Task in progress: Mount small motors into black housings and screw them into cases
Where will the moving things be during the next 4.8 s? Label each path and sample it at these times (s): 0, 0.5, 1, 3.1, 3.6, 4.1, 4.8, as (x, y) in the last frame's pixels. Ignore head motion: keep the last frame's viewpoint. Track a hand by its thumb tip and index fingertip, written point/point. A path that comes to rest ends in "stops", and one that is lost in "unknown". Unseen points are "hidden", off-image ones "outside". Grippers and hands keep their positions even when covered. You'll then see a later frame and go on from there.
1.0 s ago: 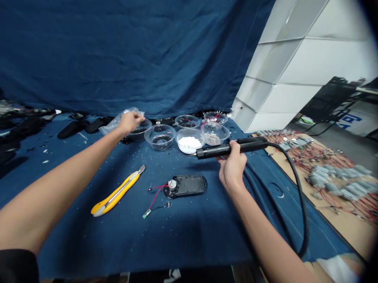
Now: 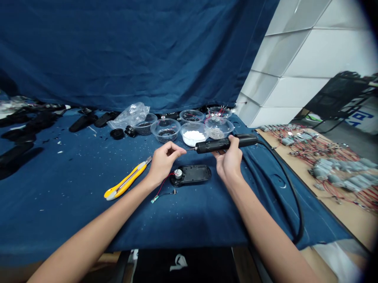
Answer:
black corded electric screwdriver: (227, 144) (222, 144) (224, 145) (194, 128) (193, 129) (190, 126) (206, 125)
left hand: (184, 150)/(182, 153) (183, 148)/(179, 156) (182, 151)/(181, 152) (194, 182)/(193, 161) (193, 183)/(192, 160) (194, 183)/(190, 163) (190, 186)/(188, 165)
right hand: (231, 135)/(227, 139) (225, 136)/(221, 140) (227, 136)/(224, 140) (185, 130)/(192, 129) (184, 130)/(193, 127) (180, 136)/(189, 126) (188, 155)/(191, 158)

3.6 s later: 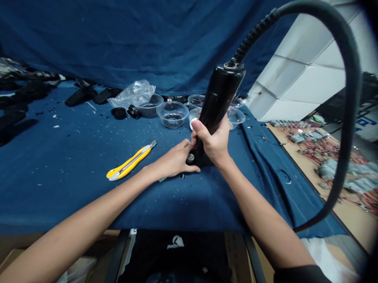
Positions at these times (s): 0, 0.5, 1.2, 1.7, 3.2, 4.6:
black plastic case with small motor and wires: (201, 160) (203, 159) (203, 160) (202, 159) (209, 150) (203, 160)
black corded electric screwdriver: (214, 109) (211, 105) (228, 107) (242, 136) (246, 145) (246, 145)
left hand: (201, 170)/(200, 148) (201, 171)/(197, 150) (196, 173)/(195, 153) (193, 173)/(195, 151) (194, 147)/(187, 124) (186, 174)/(185, 152)
right hand: (204, 110)/(210, 108) (196, 118)/(206, 108) (200, 140)/(202, 144) (224, 135)/(218, 142) (214, 170)/(207, 155) (228, 169)/(211, 158)

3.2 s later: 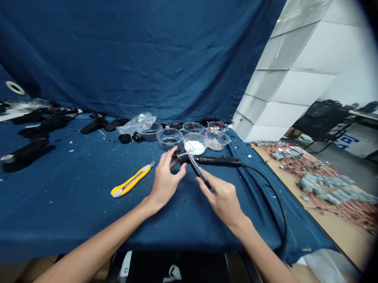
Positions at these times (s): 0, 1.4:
black plastic case with small motor and wires: (194, 166) (189, 172)
left hand: (185, 164)/(179, 147) (177, 183)/(178, 168)
right hand: (200, 182)/(194, 170) (209, 180)/(194, 171)

